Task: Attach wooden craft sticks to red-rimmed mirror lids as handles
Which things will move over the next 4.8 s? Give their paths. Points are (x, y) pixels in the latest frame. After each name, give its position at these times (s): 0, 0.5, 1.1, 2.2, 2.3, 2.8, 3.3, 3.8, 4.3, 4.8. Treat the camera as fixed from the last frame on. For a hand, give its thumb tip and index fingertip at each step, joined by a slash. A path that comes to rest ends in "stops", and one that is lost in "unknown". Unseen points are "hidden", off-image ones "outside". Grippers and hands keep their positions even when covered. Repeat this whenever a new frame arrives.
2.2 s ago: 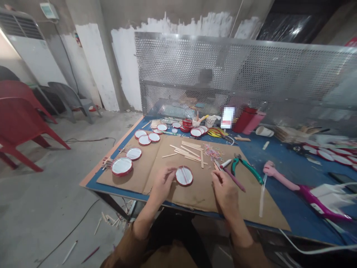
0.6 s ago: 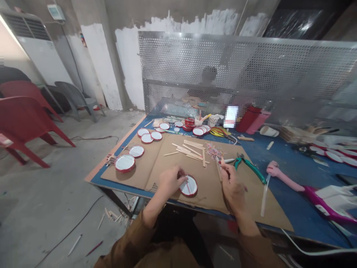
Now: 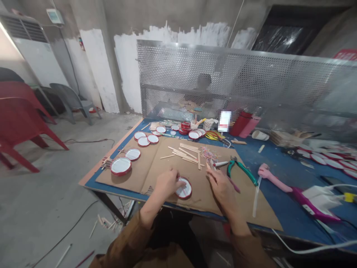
red-rimmed round mirror lid: (184, 188) (176, 181) (173, 189) (170, 191) (170, 190) (169, 192) (169, 192) (172, 192) (178, 194) (178, 193)
left hand: (193, 182)/(189, 179) (185, 171)/(183, 173) (187, 177)/(187, 175) (184, 179)/(185, 181) (185, 179)/(185, 181) (186, 181)/(184, 182) (188, 180)/(183, 180) (186, 177)/(183, 178) (186, 178)/(183, 182) (183, 178)/(182, 181)
right hand: (220, 174)/(216, 172) (214, 168)/(214, 172) (199, 169)/(199, 172) (190, 175)/(189, 178) (191, 175)/(190, 177) (187, 174)/(188, 179) (190, 166)/(190, 170) (191, 172)/(192, 175) (196, 186)/(194, 194) (195, 194)/(194, 199)

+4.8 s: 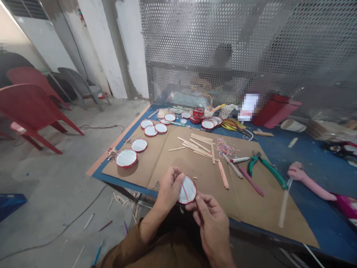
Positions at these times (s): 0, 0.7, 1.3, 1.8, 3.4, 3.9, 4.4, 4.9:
red-rimmed round mirror lid: (187, 191) (185, 189) (184, 188) (186, 190) (194, 191) stops
left hand: (193, 175)/(192, 177) (194, 175)/(193, 178) (192, 175)/(194, 177) (196, 177)/(194, 168) (199, 183)/(199, 179) (200, 184)/(201, 180) (199, 185)/(201, 182) (198, 182)/(197, 174)
right hand: (207, 196)/(204, 198) (201, 196)/(202, 201) (205, 193)/(207, 192) (205, 191)/(204, 191) (212, 192)/(211, 191) unknown

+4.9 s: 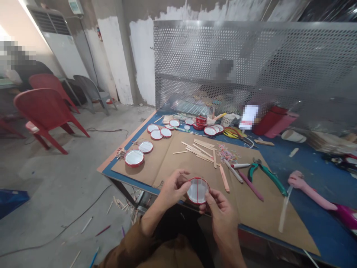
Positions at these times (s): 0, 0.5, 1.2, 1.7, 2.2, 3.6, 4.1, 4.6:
left hand: (201, 182)/(200, 175) (198, 181)/(203, 180) (198, 180)/(201, 181) (203, 198)/(208, 176) (201, 196)/(208, 176) (204, 202)/(208, 174) (205, 204)/(209, 175) (200, 196)/(207, 178)
right hand: (214, 192)/(213, 192) (213, 194)/(213, 194) (214, 195)/(213, 195) (221, 190)/(222, 192) (220, 190)/(221, 192) (217, 191)/(217, 194) stops

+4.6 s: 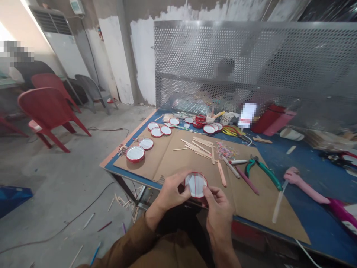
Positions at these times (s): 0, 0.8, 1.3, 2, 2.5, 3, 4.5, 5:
red-rimmed round mirror lid: (196, 185) (193, 173) (194, 173) (198, 173) (192, 182) (188, 188) (190, 168) (189, 159)
left hand: (198, 190)/(205, 172) (198, 181)/(199, 184) (197, 184)/(198, 187) (196, 183)/(198, 186) (192, 172)/(192, 169) (195, 175)/(194, 178) (196, 173)/(194, 169) (193, 165)/(193, 162)
right hand: (214, 186)/(215, 189) (208, 177)/(208, 178) (210, 175)/(209, 180) (212, 174)/(214, 180) (207, 183)/(207, 187) (204, 185)/(203, 189) (225, 171)/(223, 171) (221, 156)/(219, 158)

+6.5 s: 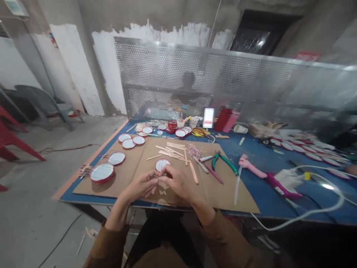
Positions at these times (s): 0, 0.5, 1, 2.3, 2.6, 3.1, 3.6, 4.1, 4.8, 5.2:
peach-pink craft knife: (194, 172) (194, 172) (194, 172) (194, 172) (194, 172) (186, 183) (180, 176) (173, 185) stops
wooden craft stick: (157, 178) (163, 171) (161, 178) (162, 185) (163, 182) (164, 187) (166, 181) (168, 181) (169, 178) (169, 177)
pink hot glue gun: (250, 166) (250, 166) (250, 166) hidden (261, 177) (252, 170) stops
left hand: (172, 180)/(172, 181) (174, 172)/(175, 175) (174, 175)/(174, 179) (177, 171)/(174, 177) (179, 173)/(176, 178) (182, 173)/(179, 179) (182, 177)/(179, 183) stops
right hand: (171, 178)/(171, 180) (223, 175)/(221, 179) (228, 170)/(229, 174) unknown

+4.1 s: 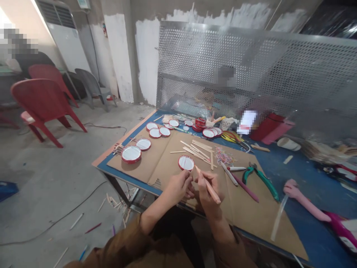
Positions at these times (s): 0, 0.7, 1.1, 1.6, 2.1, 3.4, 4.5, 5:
peach-pink craft knife: (209, 187) (211, 185) (211, 187) (211, 187) (212, 187) (209, 187) (210, 188) (206, 176)
wooden craft stick: (190, 177) (191, 174) (191, 173) (191, 174) (191, 173) (191, 173) (190, 173) (183, 175)
left hand: (204, 179)/(202, 182) (203, 178)/(202, 181) (204, 178)/(202, 182) (204, 178)/(201, 182) (203, 178)/(201, 182) (203, 178)/(201, 181) (203, 177)/(201, 181) (199, 171)/(196, 175)
right hand: (209, 177)/(209, 175) (212, 176)/(211, 176) (211, 177)/(210, 175) (211, 178)/(210, 176) (212, 176)/(210, 175) (209, 178)/(209, 175) (210, 178)/(210, 175) (209, 173)/(207, 165)

